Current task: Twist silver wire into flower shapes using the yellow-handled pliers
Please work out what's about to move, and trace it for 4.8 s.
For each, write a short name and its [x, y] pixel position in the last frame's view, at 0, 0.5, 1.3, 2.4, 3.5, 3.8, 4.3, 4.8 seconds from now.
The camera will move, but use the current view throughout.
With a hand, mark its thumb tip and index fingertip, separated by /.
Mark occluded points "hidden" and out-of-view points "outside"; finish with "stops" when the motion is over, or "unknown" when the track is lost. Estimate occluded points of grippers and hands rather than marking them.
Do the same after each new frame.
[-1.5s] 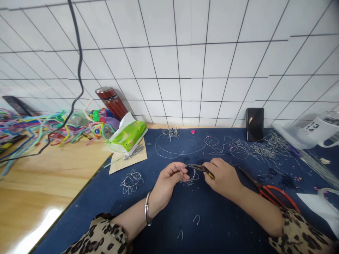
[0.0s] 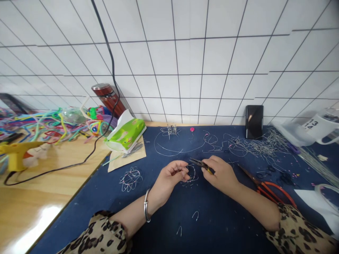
silver wire flower ring, partly formed: [190, 172] [192, 173] [197, 179] [200, 185] [199, 186] [200, 185] [200, 181] [200, 181]
left hand: [187, 171]/[188, 165] [189, 172]/[188, 163] [194, 179]/[193, 169] [194, 185]/[197, 177] [197, 185]/[195, 179] [198, 187]/[197, 180] [196, 186]/[196, 176] [194, 185]/[194, 174]
right hand: [205, 168]/[202, 164] [204, 171]/[200, 164] [202, 174]/[200, 172] [202, 172]/[204, 174] [202, 173]/[203, 175] [202, 173]/[204, 174] [204, 169]/[206, 172] [204, 168]/[206, 171]

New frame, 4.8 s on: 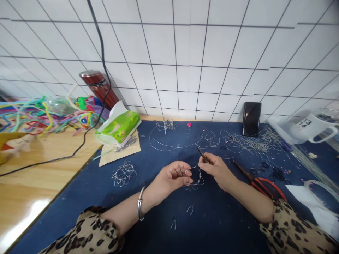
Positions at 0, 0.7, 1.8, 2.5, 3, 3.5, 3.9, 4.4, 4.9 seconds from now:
yellow-handled pliers: [204, 157] [204, 155] [204, 157] [205, 156] [198, 177] [201, 200] [200, 200] [200, 173] [205, 161]
silver wire flower ring, partly formed: [195, 176] [195, 175] [193, 176] [178, 154] [175, 153] [178, 156] [178, 157] [179, 158] [181, 160]
small U-shaped wire piece: [190, 210] [190, 210] [190, 210] [190, 210] [190, 210] [190, 210] [190, 210] [185, 177] [189, 161]
left hand: [190, 180]/[190, 169] [190, 178]/[190, 168] [189, 176]/[189, 167] [174, 157]/[172, 150] [172, 156]/[169, 150] [174, 157]/[171, 150] [175, 158]/[172, 151] [175, 160]/[174, 153] [178, 162]/[175, 157]
right hand: [200, 164]/[202, 166] [200, 163]/[202, 165] [200, 163]/[198, 165] [203, 161]/[201, 155] [204, 178]/[204, 177] [211, 195]/[210, 200] [209, 193]/[210, 200] [209, 173]/[208, 174] [209, 162]/[208, 162]

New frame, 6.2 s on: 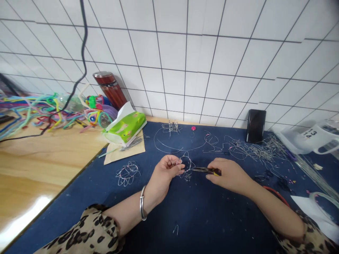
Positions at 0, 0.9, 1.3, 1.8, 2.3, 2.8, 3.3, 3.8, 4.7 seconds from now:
silver wire flower ring, partly formed: [186, 164] [189, 171] [190, 169] [190, 168] [188, 167] [190, 170] [189, 172] stops
left hand: [184, 165]/[180, 162] [187, 169]/[186, 168] [186, 167]/[184, 166] [185, 166]/[184, 165] [184, 164]/[183, 163] [185, 166]/[185, 166] [185, 165]/[185, 165] [184, 163]/[183, 164] [185, 165]/[185, 166]
right hand: [209, 176]/[210, 174] [214, 170]/[212, 168] [213, 169]/[213, 167] [211, 170]/[209, 167] [210, 171]/[207, 168] [209, 176]/[206, 173] [210, 176]/[208, 175] [211, 171]/[208, 171] [206, 173]/[204, 172]

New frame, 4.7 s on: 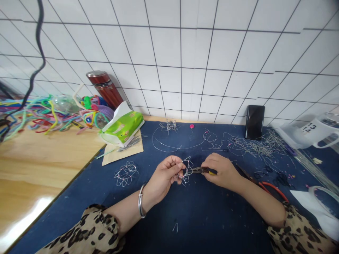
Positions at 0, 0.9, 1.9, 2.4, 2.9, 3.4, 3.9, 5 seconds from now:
yellow-handled pliers: [203, 170] [203, 170] [203, 171] [203, 170] [213, 168] [212, 166] [214, 166] [210, 167]
silver wire flower ring, partly formed: [185, 170] [184, 170] [183, 169] [182, 167] [181, 164] [180, 169] [180, 171] [183, 172]
small U-shaped wire piece: [189, 171] [188, 173] [187, 173] [187, 172] [198, 171] [199, 168] [201, 169] [194, 166]
left hand: [183, 164]/[183, 164] [182, 163]/[182, 163] [181, 162]/[181, 163] [178, 160]/[179, 161] [177, 159]/[177, 159] [174, 162]/[180, 155] [176, 163]/[183, 160] [181, 165]/[181, 165]
right hand: [205, 171]/[202, 170] [206, 171]/[203, 170] [206, 171]/[203, 171] [206, 172]/[204, 172] [218, 172]/[217, 171] [218, 168]/[217, 166] [219, 168]/[219, 167] [213, 171]/[211, 171]

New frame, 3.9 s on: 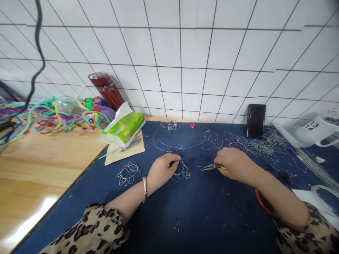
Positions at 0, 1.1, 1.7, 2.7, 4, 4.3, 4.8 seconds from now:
yellow-handled pliers: [215, 166] [211, 166] [213, 171] [210, 175] [209, 178] [211, 174] [211, 164]
silver wire flower ring, partly formed: [181, 171] [184, 172] [189, 177] [190, 182] [191, 182] [190, 184] [190, 179]
small U-shaped wire piece: [202, 169] [195, 166] [196, 167] [193, 174] [193, 177] [195, 173] [197, 161]
left hand: [177, 163]/[184, 160] [182, 164]/[182, 165] [187, 170]/[185, 169] [189, 175]/[189, 170] [189, 176]/[193, 168] [191, 174]/[192, 166] [184, 170]/[186, 162]
right hand: [220, 168]/[220, 167] [214, 170]/[212, 171] [214, 180]/[213, 183] [213, 184]/[212, 187] [214, 185]/[216, 189] [213, 181]/[216, 185] [213, 173]/[213, 176]

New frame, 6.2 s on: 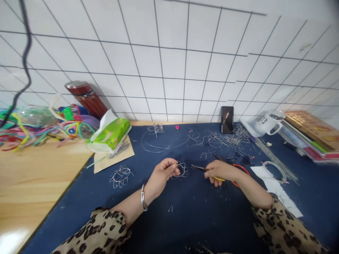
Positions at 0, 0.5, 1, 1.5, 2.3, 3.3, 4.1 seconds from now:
yellow-handled pliers: [207, 170] [206, 164] [210, 169] [205, 166] [203, 164] [205, 177] [203, 175]
small U-shaped wire piece: [193, 167] [195, 163] [195, 169] [193, 167] [191, 170] [190, 174] [190, 173]
right hand: [206, 175]/[208, 179] [206, 168]/[212, 172] [215, 172]/[213, 169] [211, 164]/[207, 163] [208, 166]/[204, 164] [207, 180]/[212, 187] [205, 178]/[211, 182]

